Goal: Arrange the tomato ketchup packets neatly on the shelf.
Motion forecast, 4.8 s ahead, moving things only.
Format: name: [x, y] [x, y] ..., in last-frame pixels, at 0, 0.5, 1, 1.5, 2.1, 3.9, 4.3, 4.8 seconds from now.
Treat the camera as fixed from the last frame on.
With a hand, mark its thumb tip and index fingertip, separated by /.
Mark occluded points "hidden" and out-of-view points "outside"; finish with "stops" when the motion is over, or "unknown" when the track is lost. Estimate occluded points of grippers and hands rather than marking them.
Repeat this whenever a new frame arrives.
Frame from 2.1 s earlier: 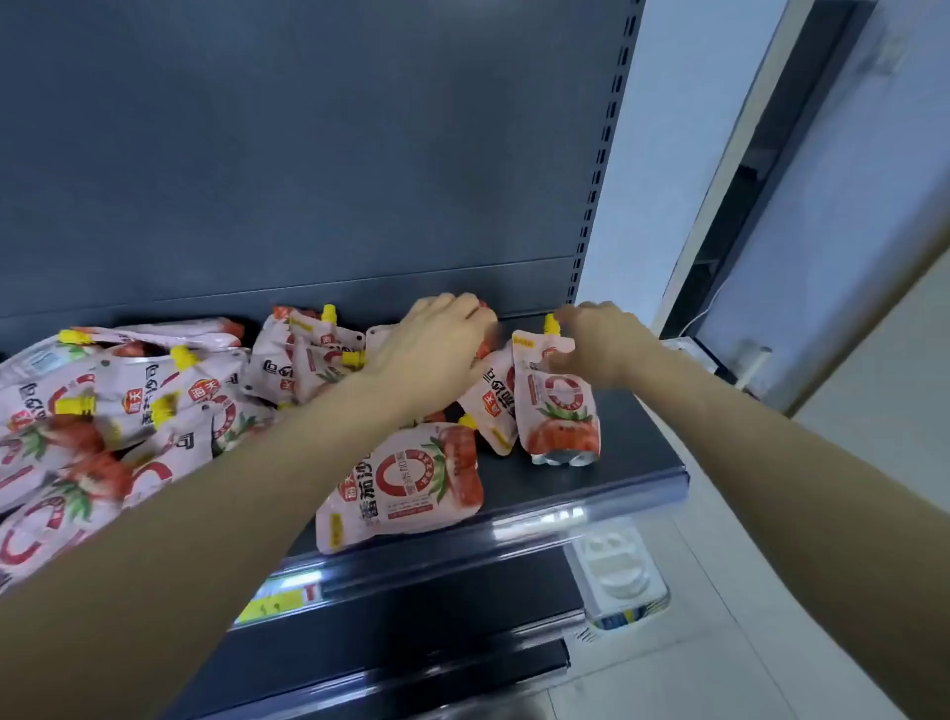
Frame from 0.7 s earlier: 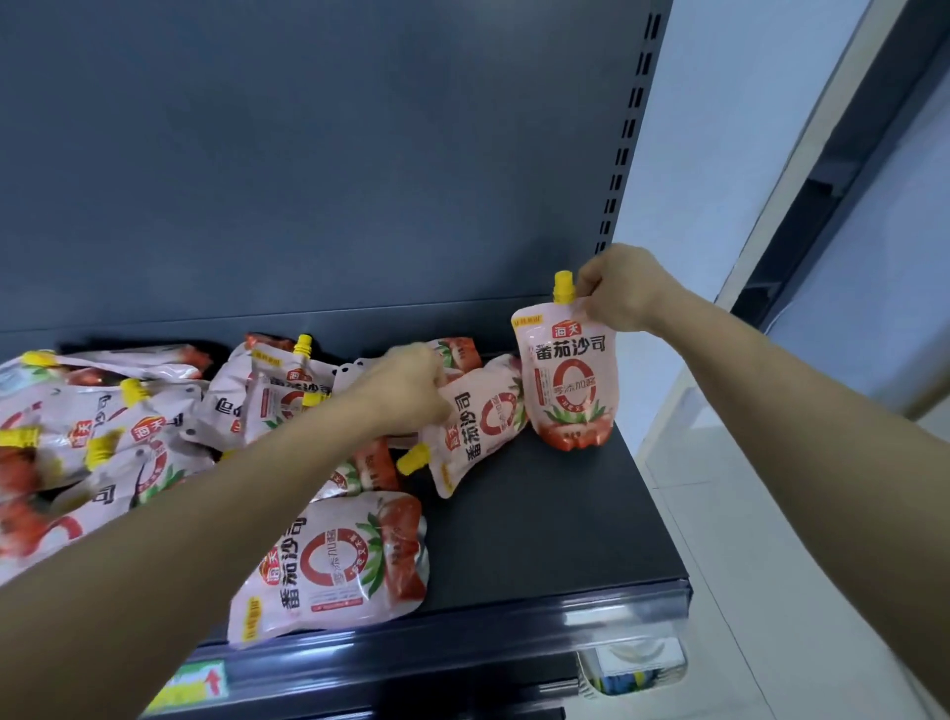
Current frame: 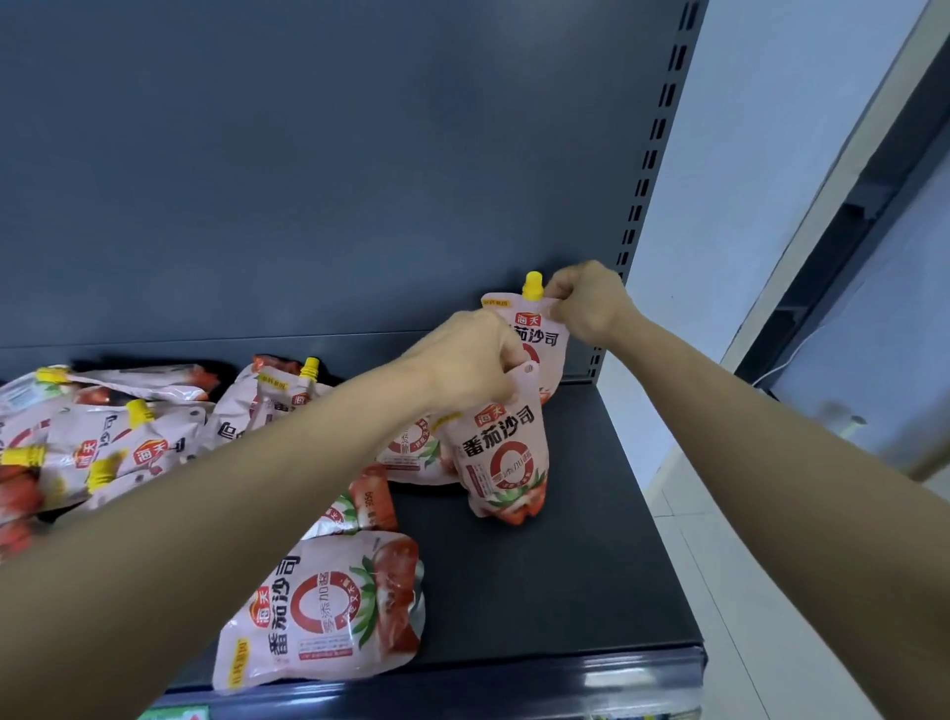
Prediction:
pink ketchup pouch: [531, 341] [537, 321] [516, 349] stops
pink ketchup pouch: [502, 445] [535, 434] [515, 412] stops
pink ketchup pouch: [353, 508] [353, 508] [353, 508] [353, 508] [353, 508] [382, 490] [552, 508] [583, 475]
pink ketchup pouch: [324, 609] [324, 609] [324, 609] [324, 609] [324, 609] [386, 583] [475, 570] [535, 550]
left hand: [513, 390]/[516, 395] [538, 386]/[523, 375] [497, 350]/[494, 309] [309, 428]/[310, 383] [229, 563]/[217, 498] [336, 546]/[323, 526] [476, 500]/[468, 523] [526, 527]/[503, 531]
right hand: [546, 307]/[547, 313] [573, 309]/[562, 310] [559, 258]/[547, 253] [376, 360]/[359, 333] [299, 472]/[299, 453] [429, 402]/[429, 418] [580, 411]/[569, 407] [607, 430]/[599, 406]

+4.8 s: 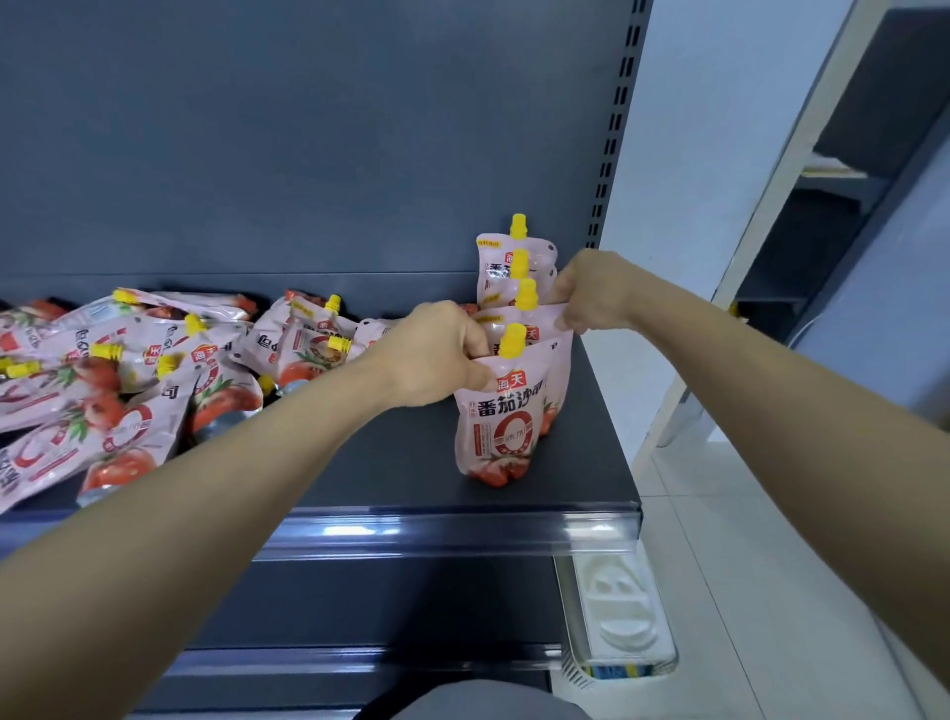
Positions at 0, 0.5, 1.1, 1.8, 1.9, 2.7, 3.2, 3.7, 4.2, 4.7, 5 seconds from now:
pink ketchup pouch: [542, 349] [506, 343] stops
pink ketchup pouch: [505, 413] [520, 409] [510, 434] stops
pink ketchup pouch: [409, 357] [409, 357] [409, 357] [409, 357] [403, 360] [445, 323] [418, 326] [410, 319] [398, 302] [401, 306] [385, 309]
pink ketchup pouch: [441, 334] [441, 334] [441, 334] [441, 334] [441, 334] [441, 334] [441, 334] [403, 308] [375, 299] [362, 287] [341, 279]
left hand: [495, 380]/[478, 384] [519, 386]/[507, 382] [309, 309]/[299, 276] [262, 349]/[258, 304] [264, 351]/[262, 306] [343, 319]/[349, 288] [368, 352]/[349, 339] [367, 297]/[361, 289] [384, 245]/[390, 234] [380, 263]/[389, 264] [379, 263]/[390, 258]
right hand: [566, 323]/[563, 311] [552, 279]/[548, 284] [387, 249]/[378, 215] [349, 335]/[347, 315] [359, 354]/[357, 324] [431, 271]/[445, 264] [436, 286]/[428, 271] [432, 284]/[426, 268] [431, 267]/[430, 262] [433, 270]/[441, 265] [421, 273]/[427, 266]

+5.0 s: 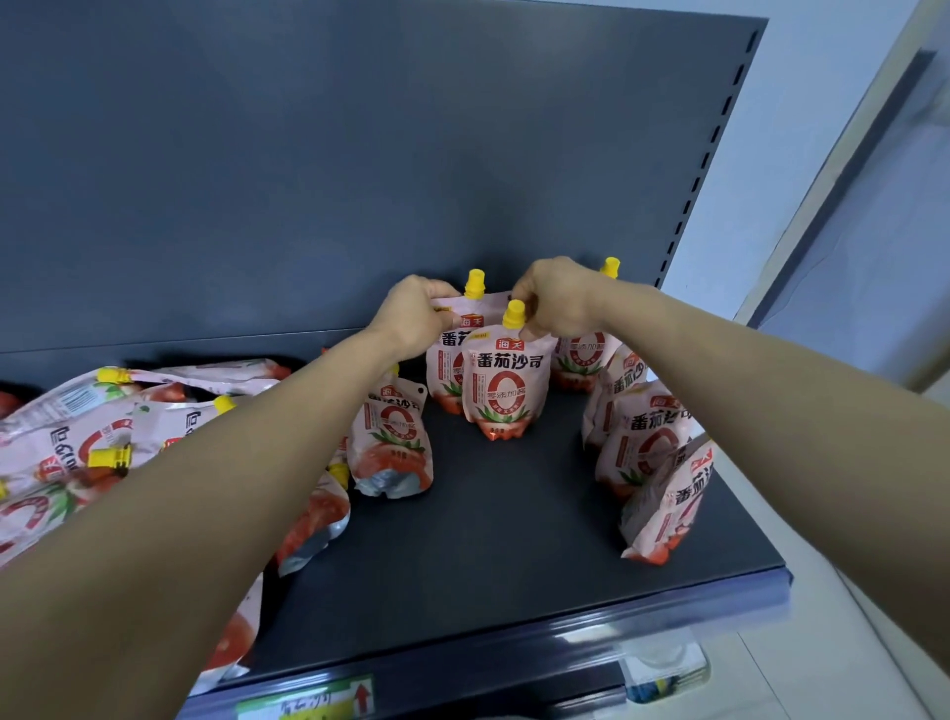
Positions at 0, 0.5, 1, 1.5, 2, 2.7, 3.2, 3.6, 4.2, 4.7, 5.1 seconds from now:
pink ketchup pouch: [506, 383] [472, 357] stops
pink ketchup pouch: [457, 353] [456, 327] stops
pink ketchup pouch: [390, 439] [390, 439] [390, 439] [390, 445] [393, 439] [397, 433] [390, 409] [405, 406] [423, 421] [478, 437] [507, 442]
pink ketchup pouch: [326, 406] [326, 406] [326, 406] [326, 406] [326, 406] [326, 406] [326, 406] [338, 412] [321, 412] [374, 437] [407, 464]
left hand: [458, 319]/[468, 311] [398, 314]/[406, 280] [293, 381]/[295, 329] [294, 421]/[299, 376] [301, 424]/[302, 386] [296, 429]/[303, 395] [320, 452]/[326, 417] [315, 451]/[317, 449] [304, 381]/[310, 389] [320, 369]/[340, 385] [360, 397]/[382, 404]
right hand: [521, 331]/[520, 321] [525, 321]/[518, 292] [393, 355]/[385, 332] [360, 428]/[379, 382] [357, 440]/[373, 383] [350, 416]/[355, 334] [366, 364]/[378, 333] [396, 361]/[402, 332] [409, 371]/[423, 351] [466, 387]/[470, 351] [503, 392]/[500, 361]

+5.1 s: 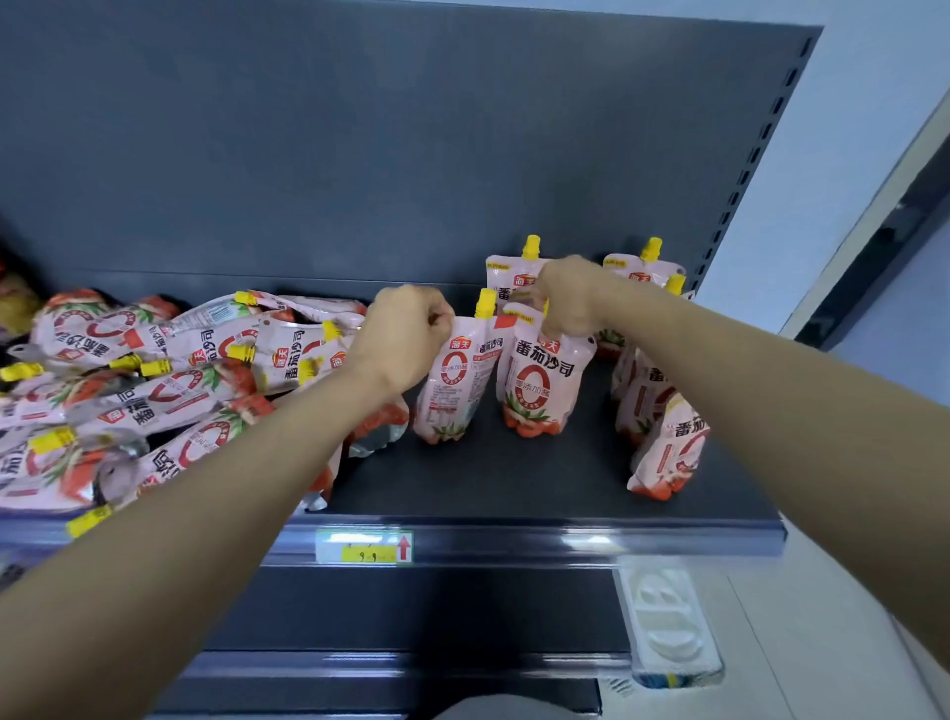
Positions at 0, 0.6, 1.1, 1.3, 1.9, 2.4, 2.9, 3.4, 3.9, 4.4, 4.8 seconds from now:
pink ketchup pouch: [540, 379] [537, 375] [538, 373] [538, 370] [558, 367] [562, 357] [559, 344] stops
pink ketchup pouch: [457, 376] [463, 412] [468, 414] [469, 411] [514, 409] [522, 409] [523, 409] [521, 423] stops
pink ketchup pouch: [319, 478] [319, 478] [319, 478] [319, 478] [319, 478] [319, 478] [319, 478] [319, 478] [319, 478] [319, 478] [316, 443]
left hand: [429, 315]/[444, 326] [480, 350]/[512, 326] [492, 347]/[486, 343] [492, 354]/[487, 349] [540, 372]/[519, 365] [534, 376]/[531, 368] [535, 378]/[527, 362] [492, 297]/[484, 236] [274, 225]/[242, 141] [262, 372]/[260, 318] [307, 410]/[297, 376]
right hand: [541, 333]/[542, 312] [550, 348]/[557, 327] [549, 345]/[555, 323] [547, 339]/[546, 308] [565, 336]/[582, 333] [579, 307]/[568, 305] [579, 294]/[575, 295] [529, 252]/[528, 219] [354, 197]/[362, 150] [327, 304]/[331, 292] [343, 359]/[358, 337]

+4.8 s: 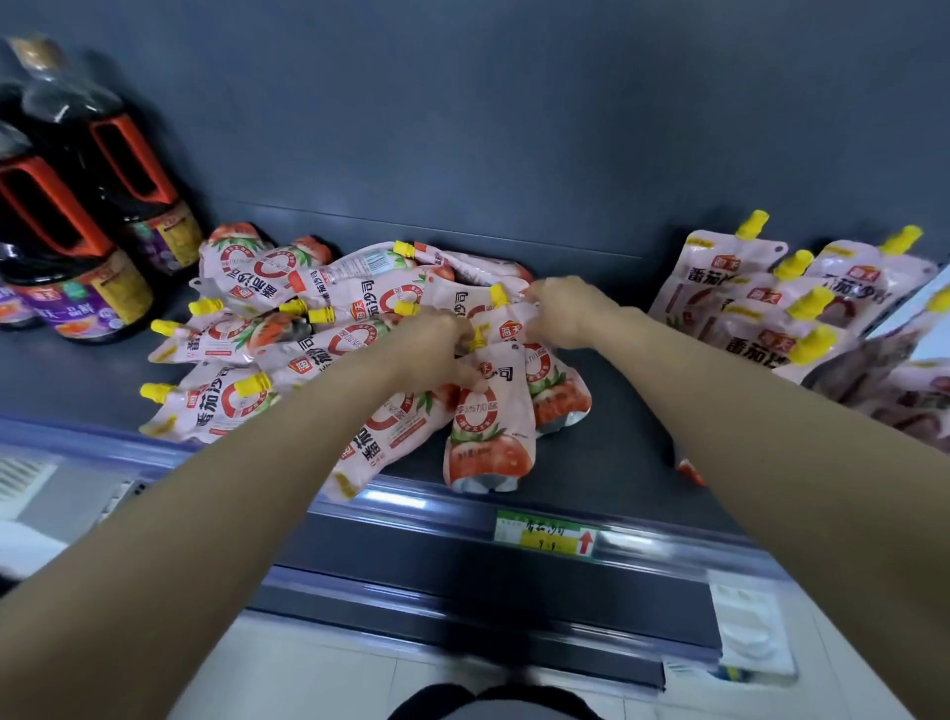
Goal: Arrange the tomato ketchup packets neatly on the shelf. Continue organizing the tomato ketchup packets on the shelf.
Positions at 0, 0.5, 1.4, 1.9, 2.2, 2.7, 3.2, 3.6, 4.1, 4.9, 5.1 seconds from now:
pink ketchup pouch: [546, 379] [554, 383] [598, 275] [612, 241] [603, 250] stops
pink ketchup pouch: [490, 419] [492, 419] [547, 348] [605, 317] [610, 310] [589, 302] stops
pink ketchup pouch: [453, 304] [453, 304] [453, 304] [453, 304] [453, 304] [453, 304] [453, 304] [478, 330] [482, 328] [474, 253] [477, 258]
pink ketchup pouch: [472, 267] [472, 267] [472, 267] [472, 267] [472, 267] [472, 267] [472, 267] [472, 267] [472, 267] [425, 252] [439, 257]
left hand: [487, 384]/[468, 344] [497, 400]/[473, 376] [539, 311]/[520, 293] [597, 286]/[586, 273] [600, 278]/[598, 263] [553, 237]/[554, 210] [377, 249]/[365, 198] [348, 310]/[338, 262] [373, 313]/[364, 272] [400, 256]/[410, 223] [418, 258]/[430, 243]
right hand: [520, 332]/[529, 308] [520, 345]/[528, 310] [630, 244]/[626, 239] [643, 227]/[650, 217] [661, 212]/[657, 222] [648, 165]/[635, 160] [450, 233]/[437, 216] [439, 312]/[415, 285] [439, 274]/[429, 281] [499, 190]/[483, 196] [510, 195]/[492, 200]

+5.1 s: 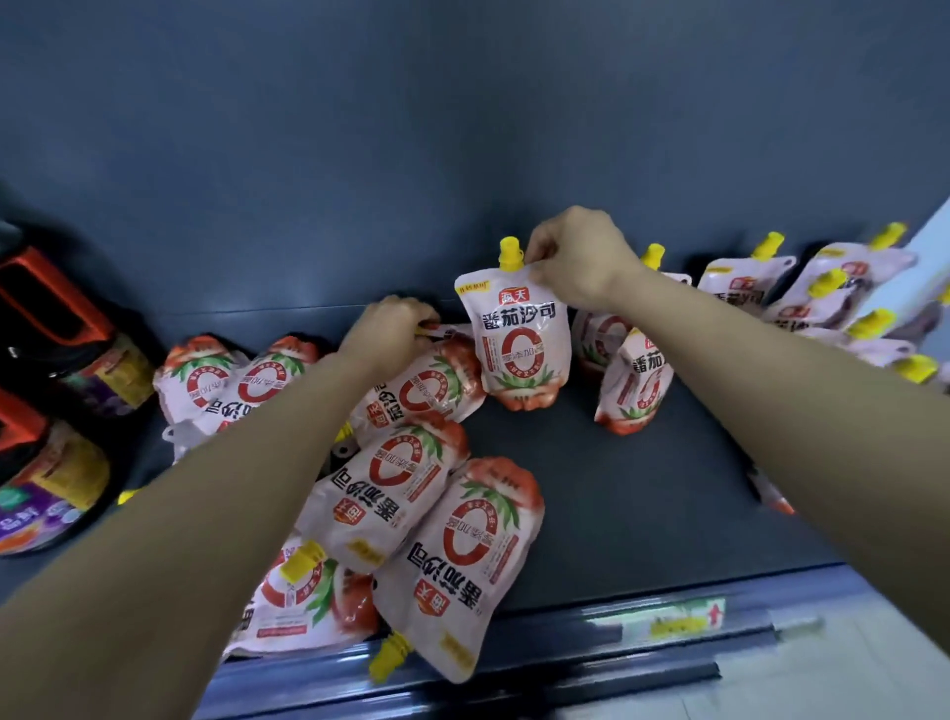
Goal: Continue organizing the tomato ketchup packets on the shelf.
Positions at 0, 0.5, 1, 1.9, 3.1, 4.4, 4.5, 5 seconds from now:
pink ketchup pouch: [518, 336] [526, 330] [626, 366] [679, 411] [676, 371] stops
pink ketchup pouch: [450, 331] [456, 307] [510, 340] [614, 481] [678, 466] [667, 474] stops
left hand: [428, 338]/[435, 317] [436, 279]/[440, 291] [482, 264]/[499, 277] [625, 419]/[650, 435] [700, 445]/[708, 432] [550, 427]/[512, 343] [487, 459]/[454, 373] [297, 554]/[260, 492]
right hand: [541, 263]/[521, 271] [565, 252]/[537, 259] [678, 268]/[644, 274] [727, 341]/[704, 343] [799, 321]/[761, 318] [620, 348]/[594, 281] [583, 363]/[556, 301] [404, 404]/[370, 392]

